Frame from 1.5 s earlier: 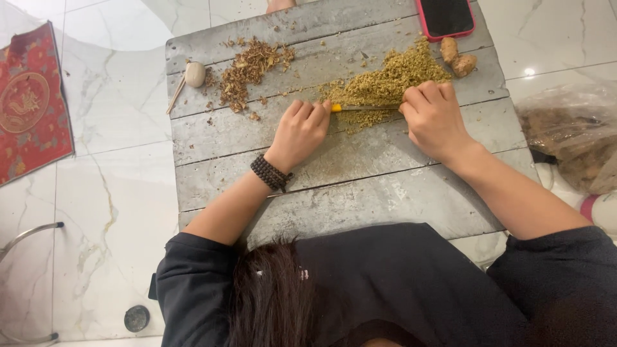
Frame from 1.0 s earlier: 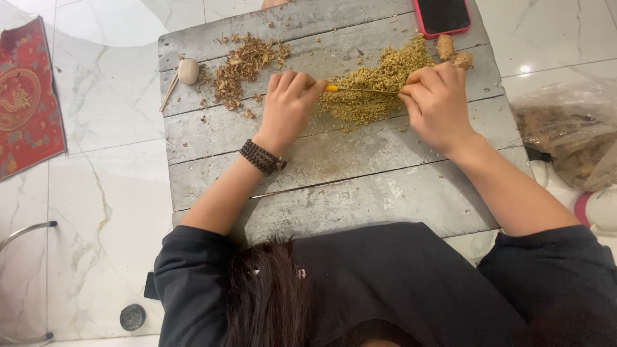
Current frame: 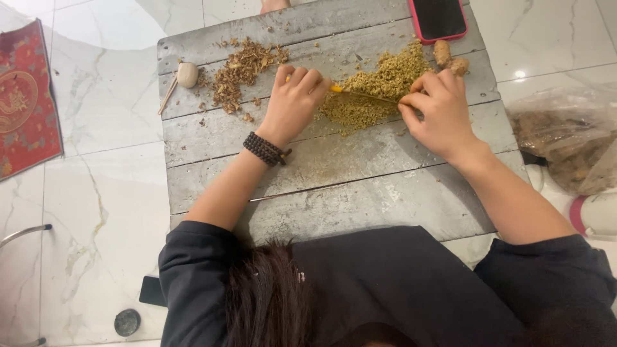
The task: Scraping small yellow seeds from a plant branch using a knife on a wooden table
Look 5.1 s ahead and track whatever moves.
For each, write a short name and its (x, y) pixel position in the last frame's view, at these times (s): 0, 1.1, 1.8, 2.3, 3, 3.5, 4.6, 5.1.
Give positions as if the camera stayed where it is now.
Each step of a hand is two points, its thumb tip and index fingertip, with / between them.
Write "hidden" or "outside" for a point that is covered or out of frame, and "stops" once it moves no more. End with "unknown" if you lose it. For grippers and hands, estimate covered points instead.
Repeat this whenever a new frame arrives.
left hand: (320, 86)/(326, 79) (325, 83)/(331, 76) (325, 78)/(334, 77) (324, 79)/(335, 73) (325, 78)/(335, 73) (327, 81)/(336, 75) (337, 86)/(343, 80) (335, 87)/(346, 78)
right hand: (403, 102)/(402, 104) (404, 102)/(406, 104) (402, 103)/(407, 105) (405, 100)/(406, 101) (404, 103)/(407, 102) (408, 100)/(409, 100) (414, 101)/(416, 102) (414, 104)/(415, 104)

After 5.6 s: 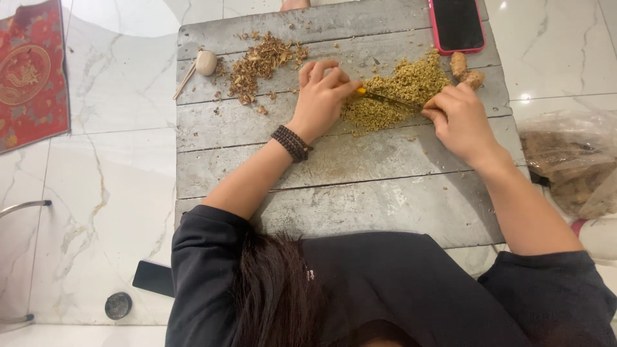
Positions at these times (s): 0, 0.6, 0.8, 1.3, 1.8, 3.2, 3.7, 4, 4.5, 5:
yellow-handled knife: (372, 94) (372, 93) (372, 94) (373, 92) (367, 91) (354, 119) (358, 121) (358, 118) (346, 106) (346, 83)
pile of small yellow bits: (397, 93) (395, 96) (394, 97) (394, 94) (387, 102) (388, 98) (394, 96) (391, 98) (390, 100) (385, 100)
left hand: (350, 89)/(361, 81) (349, 85)/(360, 82) (350, 87)/(359, 86) (346, 84)/(357, 85) (335, 77)/(346, 77) (332, 115)/(343, 113) (338, 115)/(346, 113) (335, 113)/(344, 110) (324, 103)/(335, 101) (318, 89)/(322, 79)
right hand: (427, 110)/(428, 111) (421, 110)/(426, 109) (423, 111)/(428, 109) (419, 114)/(424, 114) (429, 106)/(433, 101) (396, 142)/(403, 123) (396, 133)/(400, 128) (397, 127)/(402, 122) (399, 130)/(400, 115) (396, 134)/(399, 91)

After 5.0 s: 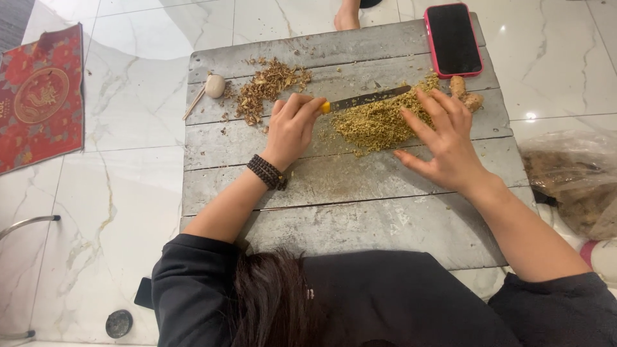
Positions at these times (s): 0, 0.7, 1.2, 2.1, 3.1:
yellow-handled knife: (347, 102) (352, 131) (353, 139) (360, 133) (360, 138)
left hand: (320, 108)/(324, 99) (335, 124)/(341, 118) (339, 136)/(343, 131) (344, 130)/(345, 117) (345, 139)/(350, 111)
right hand: (397, 151)/(399, 110) (399, 151)/(400, 126) (398, 152)/(400, 149) (403, 145)/(409, 138) (403, 142)/(410, 131)

